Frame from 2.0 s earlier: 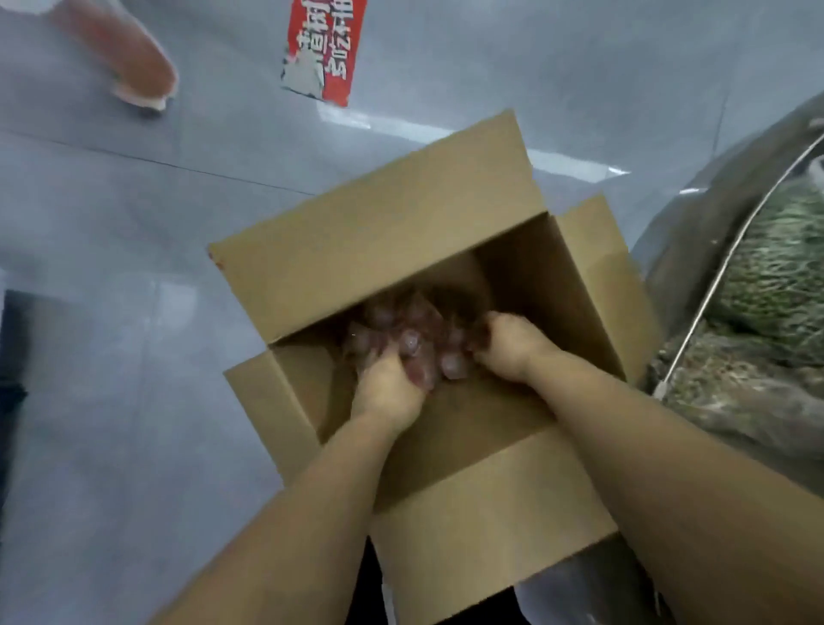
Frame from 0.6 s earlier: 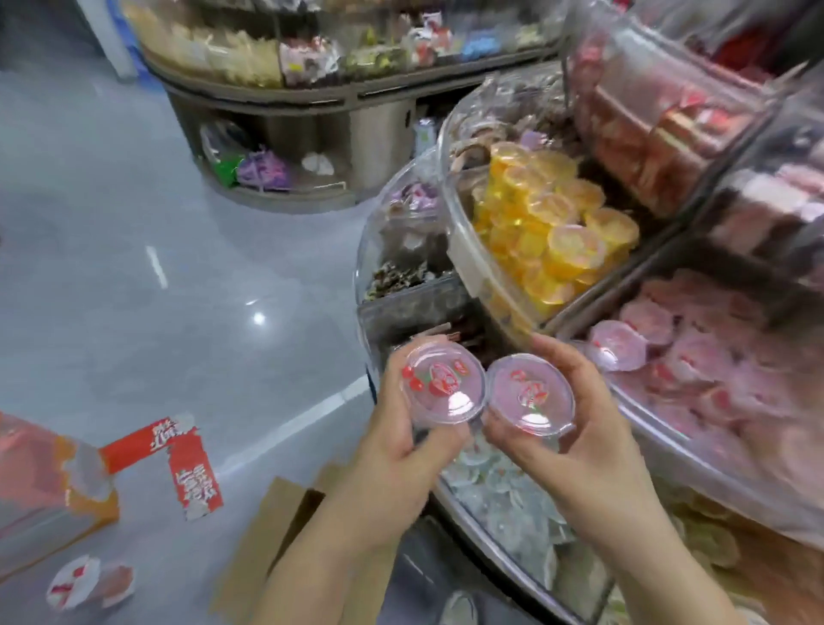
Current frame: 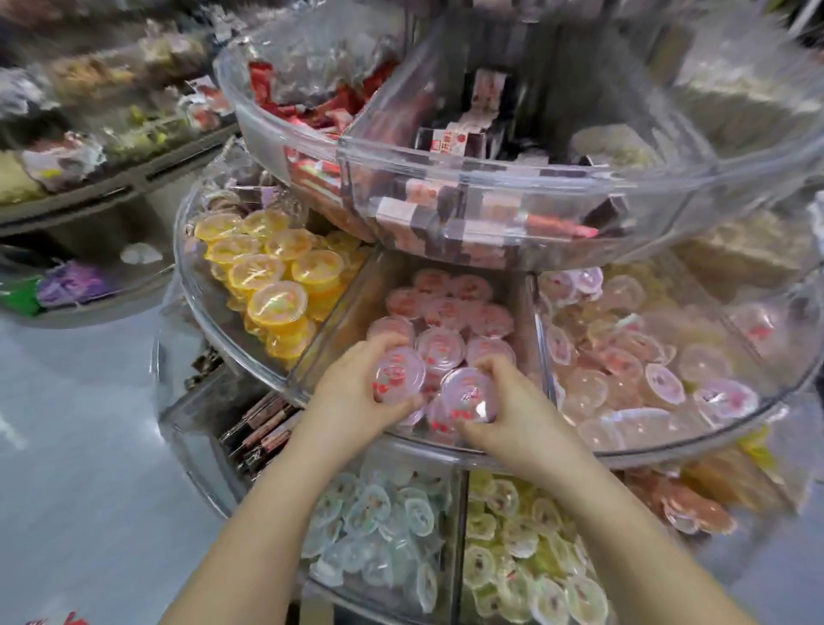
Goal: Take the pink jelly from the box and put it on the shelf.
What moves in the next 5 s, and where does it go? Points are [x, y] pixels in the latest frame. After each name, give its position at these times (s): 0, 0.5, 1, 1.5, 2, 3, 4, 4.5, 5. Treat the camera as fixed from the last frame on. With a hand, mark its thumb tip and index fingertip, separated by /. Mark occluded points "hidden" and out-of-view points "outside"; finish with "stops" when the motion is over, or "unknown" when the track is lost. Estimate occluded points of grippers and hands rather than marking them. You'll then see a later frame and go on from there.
pink jelly cup: hidden hidden hidden hidden hidden hidden [185, 533] [388, 389] [422, 384]
pink jelly cup: hidden hidden hidden hidden hidden hidden [234, 524] [538, 385] [510, 390]
left hand: [422, 401]/[411, 338] [409, 408]/[414, 345] [402, 399]/[414, 343] [301, 419]/[307, 391] outside outside [226, 562]/[204, 488] [438, 422]/[389, 365] [461, 420]/[443, 365]
right hand: [452, 417]/[465, 374] [438, 423]/[450, 362] [438, 406]/[460, 353] [352, 426]/[358, 399] outside outside [211, 578]/[212, 456] [511, 418]/[496, 353] [534, 393]/[476, 358]

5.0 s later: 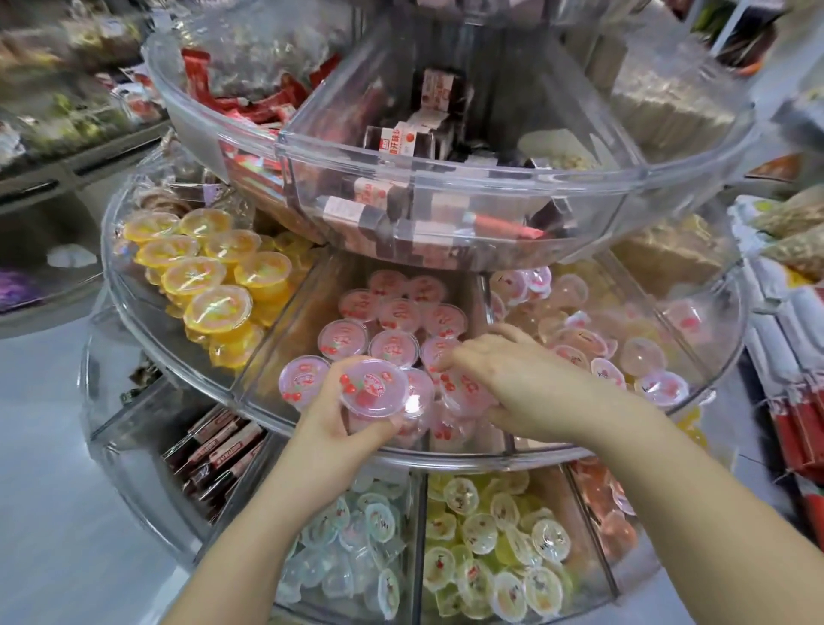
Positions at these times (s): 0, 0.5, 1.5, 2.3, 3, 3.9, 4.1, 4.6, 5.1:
pink jelly cup: [373, 388] [377, 385] [357, 372] [335, 298] [332, 301] hidden hidden hidden hidden
pink jelly cup: [463, 389] [455, 404] stops
left hand: [412, 423]/[395, 367] [412, 418]/[393, 365] [396, 405]/[373, 354] [335, 352]/[317, 300] [326, 355]/[310, 300] outside outside outside outside
right hand: [487, 391]/[430, 358] [440, 427]/[437, 369] [455, 374]/[448, 363] [327, 330]/[329, 292] [339, 340]/[340, 282] outside outside outside outside

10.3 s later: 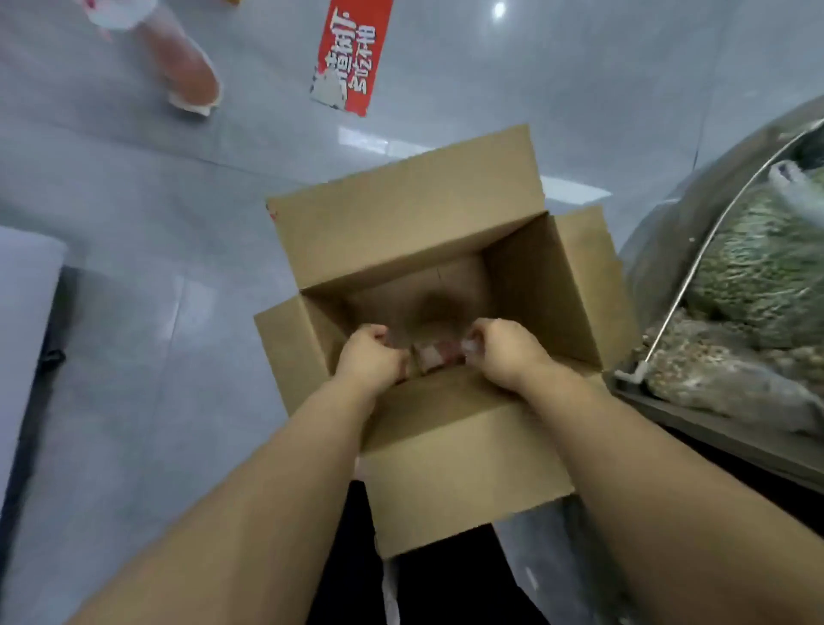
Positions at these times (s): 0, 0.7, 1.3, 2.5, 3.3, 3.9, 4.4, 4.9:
left hand: [404, 351]/[386, 330] [392, 309]/[411, 319] unknown
right hand: [466, 351]/[465, 338] [446, 337]/[457, 312] unknown

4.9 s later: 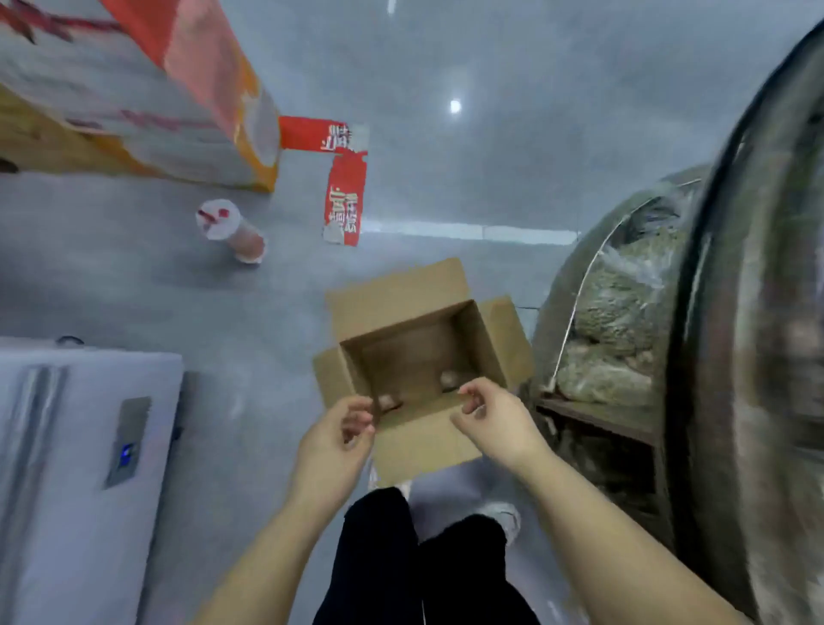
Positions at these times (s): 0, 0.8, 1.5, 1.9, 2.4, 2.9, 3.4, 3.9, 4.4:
pink jelly cup: [388, 403] [400, 380] hidden hidden hidden hidden hidden hidden hidden
pink jelly cup: [449, 380] [434, 368] hidden hidden hidden hidden hidden hidden hidden
left hand: [369, 429]/[377, 407] [402, 381]/[392, 375] unknown
right hand: [451, 412]/[454, 394] [429, 368]/[434, 364] unknown

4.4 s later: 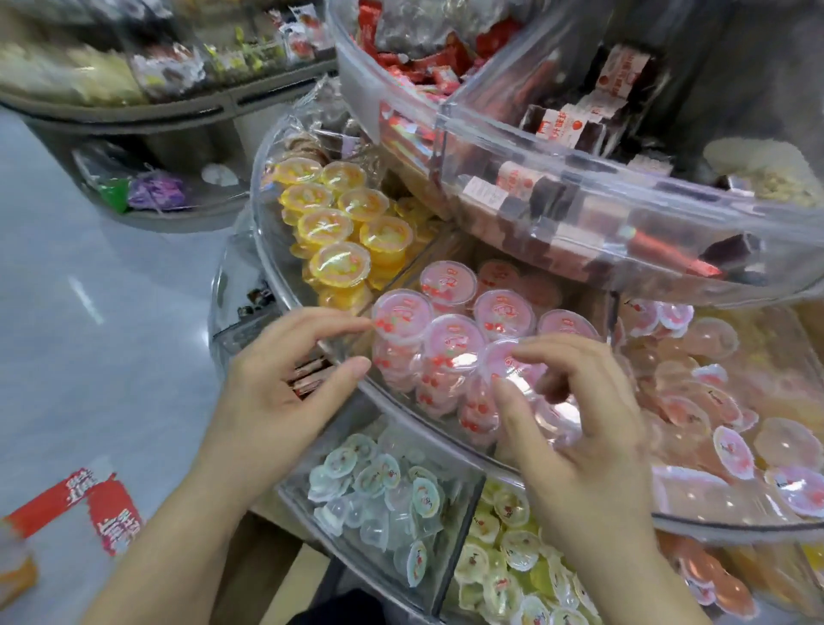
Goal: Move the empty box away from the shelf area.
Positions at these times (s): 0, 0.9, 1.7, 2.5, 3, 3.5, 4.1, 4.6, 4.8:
brown cardboard box: [270, 573] [253, 585] [60, 538] [23, 224] [166, 127] [294, 77] [404, 40] [471, 22] [492, 26]
left hand: [367, 358]/[380, 319] outside outside outside [83, 93]/[84, 75] [242, 40]/[247, 31] [370, 5]/outside outside outside
right hand: [493, 383]/[499, 357] [265, 542]/[274, 510] [91, 473]/[96, 472] [67, 193]/[58, 186] [182, 102]/[176, 93] [312, 54]/[310, 49] [417, 16]/[418, 13] [494, 0]/[499, 0] [515, 6]/[517, 7]

